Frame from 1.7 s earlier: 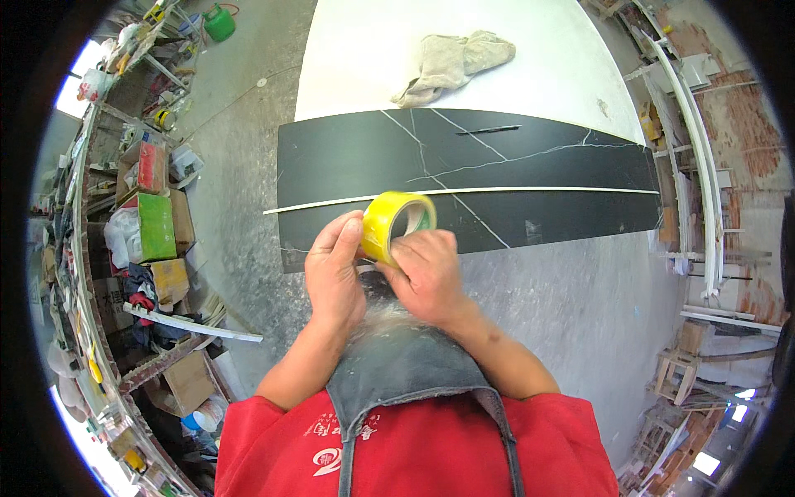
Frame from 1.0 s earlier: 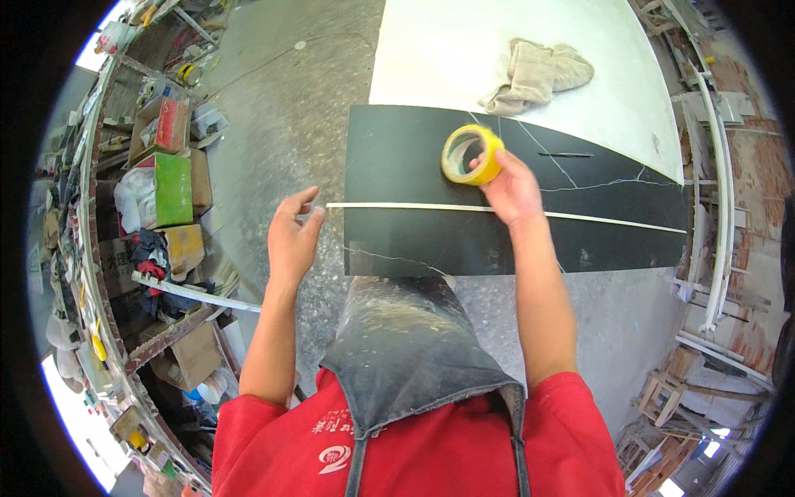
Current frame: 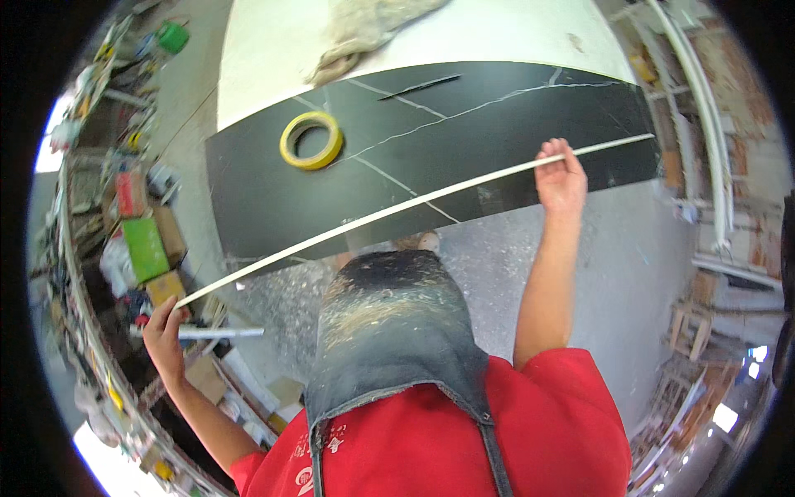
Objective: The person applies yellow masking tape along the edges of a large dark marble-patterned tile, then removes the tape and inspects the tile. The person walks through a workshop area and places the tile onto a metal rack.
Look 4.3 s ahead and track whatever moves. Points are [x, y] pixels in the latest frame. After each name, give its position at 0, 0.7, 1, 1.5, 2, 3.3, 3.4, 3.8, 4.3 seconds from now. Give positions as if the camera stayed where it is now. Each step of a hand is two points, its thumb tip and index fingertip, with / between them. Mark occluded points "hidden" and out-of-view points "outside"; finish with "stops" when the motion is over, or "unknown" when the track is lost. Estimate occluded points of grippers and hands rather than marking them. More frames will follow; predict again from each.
long thin tile strip: [420, 200] [443, 260] [455, 237] [416, 221] [438, 189] [454, 179] [456, 177] [460, 170] [457, 163]
left hand: [176, 311]/[175, 298] [234, 311]/[235, 299] [229, 297]/[228, 286] [234, 294]/[236, 280] [243, 281]/[240, 269] [247, 274]/[240, 269] stops
right hand: [568, 148]/[560, 142] [577, 230]/[571, 225] [552, 216]/[544, 211] [566, 190]/[560, 185] [581, 173]/[574, 169] [596, 174]/[588, 172] [597, 174]/[589, 171] stops

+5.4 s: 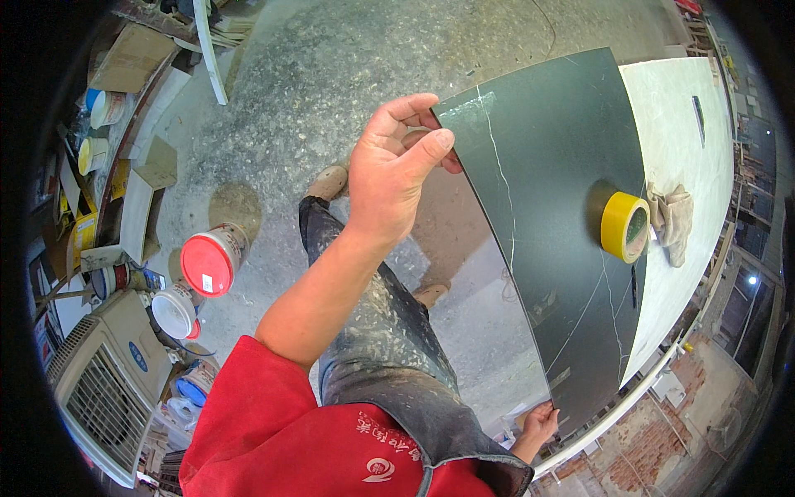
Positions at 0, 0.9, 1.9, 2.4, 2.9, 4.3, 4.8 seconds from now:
long thin tile strip: [513, 281] [515, 281] [514, 282] [508, 280] [495, 284] [506, 337] [501, 335]
left hand: [448, 137]/[437, 100] [448, 137]/[436, 102] [447, 144]/[450, 113] [437, 144]/[433, 129] [433, 141]/[449, 130] [484, 261]/[484, 261] [496, 286]/[491, 290]

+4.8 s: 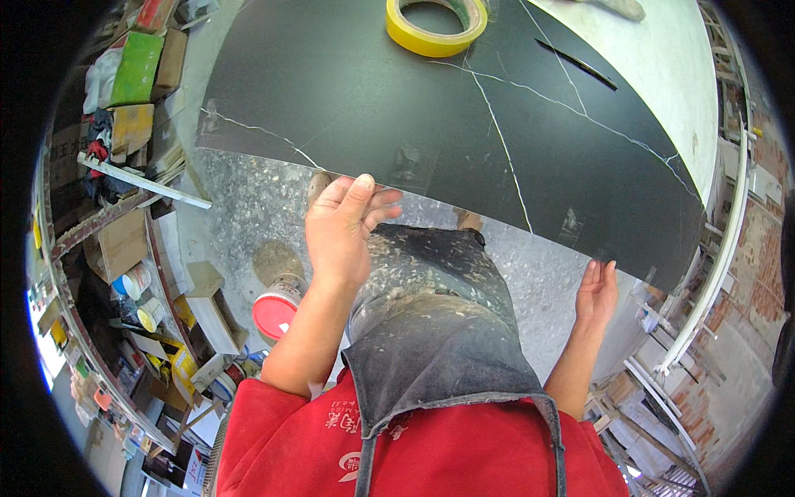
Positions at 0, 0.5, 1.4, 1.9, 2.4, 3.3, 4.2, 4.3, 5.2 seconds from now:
long thin tile strip: [472, 212] [474, 211] [472, 207] [475, 209] [522, 230] [558, 242] [568, 245] [567, 246] [616, 268]
left hand: [364, 178]/[371, 184] [414, 188]/[399, 181] [409, 193]/[385, 171] [403, 206]/[404, 193] [404, 196]/[416, 192] [545, 242]/[564, 223] [539, 230]/[570, 218] [539, 229]/[570, 217] [572, 252]/[603, 229]
right hand: [612, 264]/[609, 259] [613, 263]/[610, 258] [613, 262]/[610, 256] [610, 260]/[607, 255] [603, 258]/[602, 256] [602, 255]/[593, 257] [597, 252]/[589, 250] [598, 252]/[590, 248] [644, 279]/[639, 277]

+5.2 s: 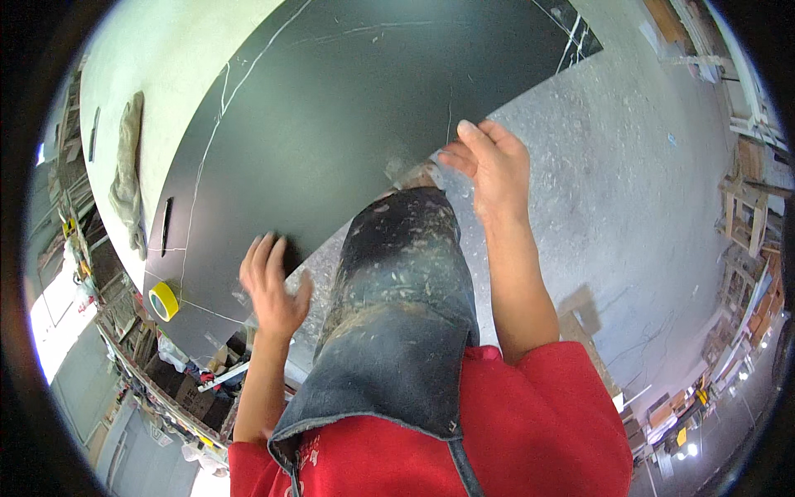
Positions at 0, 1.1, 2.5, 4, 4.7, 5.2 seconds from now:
long thin tile strip: [348, 225] [414, 169] [521, 102] [517, 111] [447, 146] [384, 204]
left hand: [298, 274]/[281, 239] [412, 171]/[399, 135] [565, 52]/[578, 33] [559, 55]/[575, 36] [266, 213]/[248, 202] [251, 329]/[262, 316]
right hand: [467, 129]/[460, 136] [467, 123]/[460, 129] [510, 83]/[507, 86] [512, 86]/[510, 84] [515, 90]/[510, 89] [539, 81]/[533, 75]

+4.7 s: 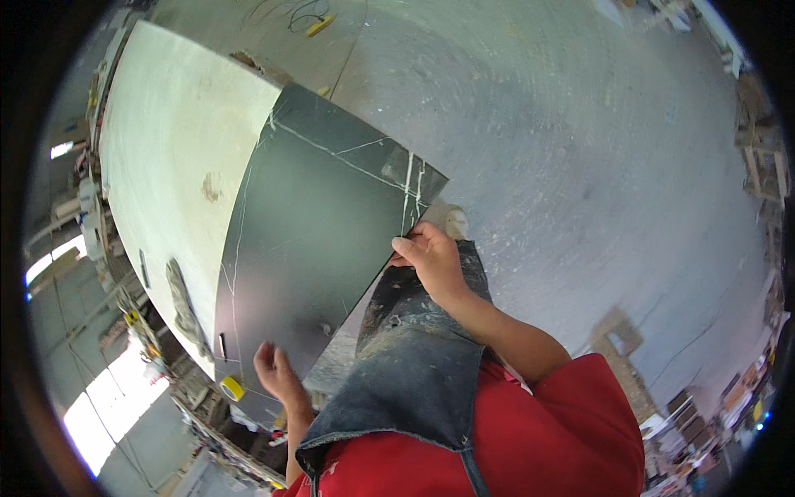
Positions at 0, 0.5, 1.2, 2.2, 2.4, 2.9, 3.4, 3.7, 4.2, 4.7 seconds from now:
long thin tile strip: [348, 317] [353, 328] [335, 351] [322, 364] [319, 370] [316, 372] stops
left hand: [278, 351]/[268, 343] [297, 405]/[307, 394] [297, 396]/[298, 388] [297, 391]/[295, 385] [290, 404]/[288, 400] [290, 402]/[286, 399] [282, 412]/[281, 410] [279, 417]/[278, 415] [280, 418]/[279, 416] [287, 407]/[284, 404]
right hand: [398, 240]/[399, 236] [417, 222]/[419, 208] [435, 189]/[428, 184] [383, 270]/[383, 268] [390, 262]/[388, 259] [396, 249]/[392, 248] [399, 241]/[394, 241] [405, 233]/[399, 236] [405, 239]/[400, 239] [398, 250]/[392, 249]

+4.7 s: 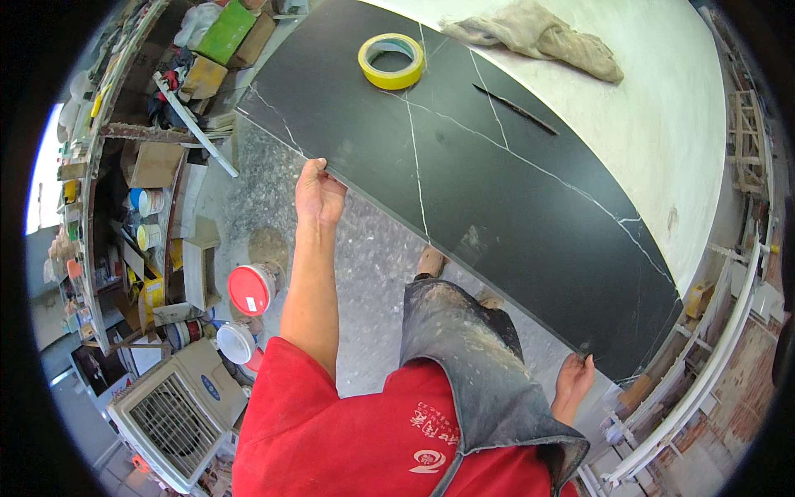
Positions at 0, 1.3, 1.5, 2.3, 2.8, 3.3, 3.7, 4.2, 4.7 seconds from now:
long thin tile strip: [429, 245] [500, 299] [504, 301] [541, 325] [553, 333] [557, 339] [562, 341] [548, 328] [534, 318]
left hand: [325, 160]/[325, 150] [324, 168]/[331, 153] [333, 177]/[341, 163] [406, 216]/[412, 210] [436, 237]/[438, 235] [450, 250]/[452, 242] [468, 261]/[470, 259] [436, 235]/[435, 226] [381, 196]/[386, 195]
right hand: [591, 356]/[590, 350] [582, 358]/[586, 354] [583, 360]/[587, 355] [604, 372]/[605, 366] [614, 374]/[611, 370] [614, 378]/[612, 378] [615, 378]/[611, 380] [611, 376]/[608, 376] [613, 375]/[612, 371]

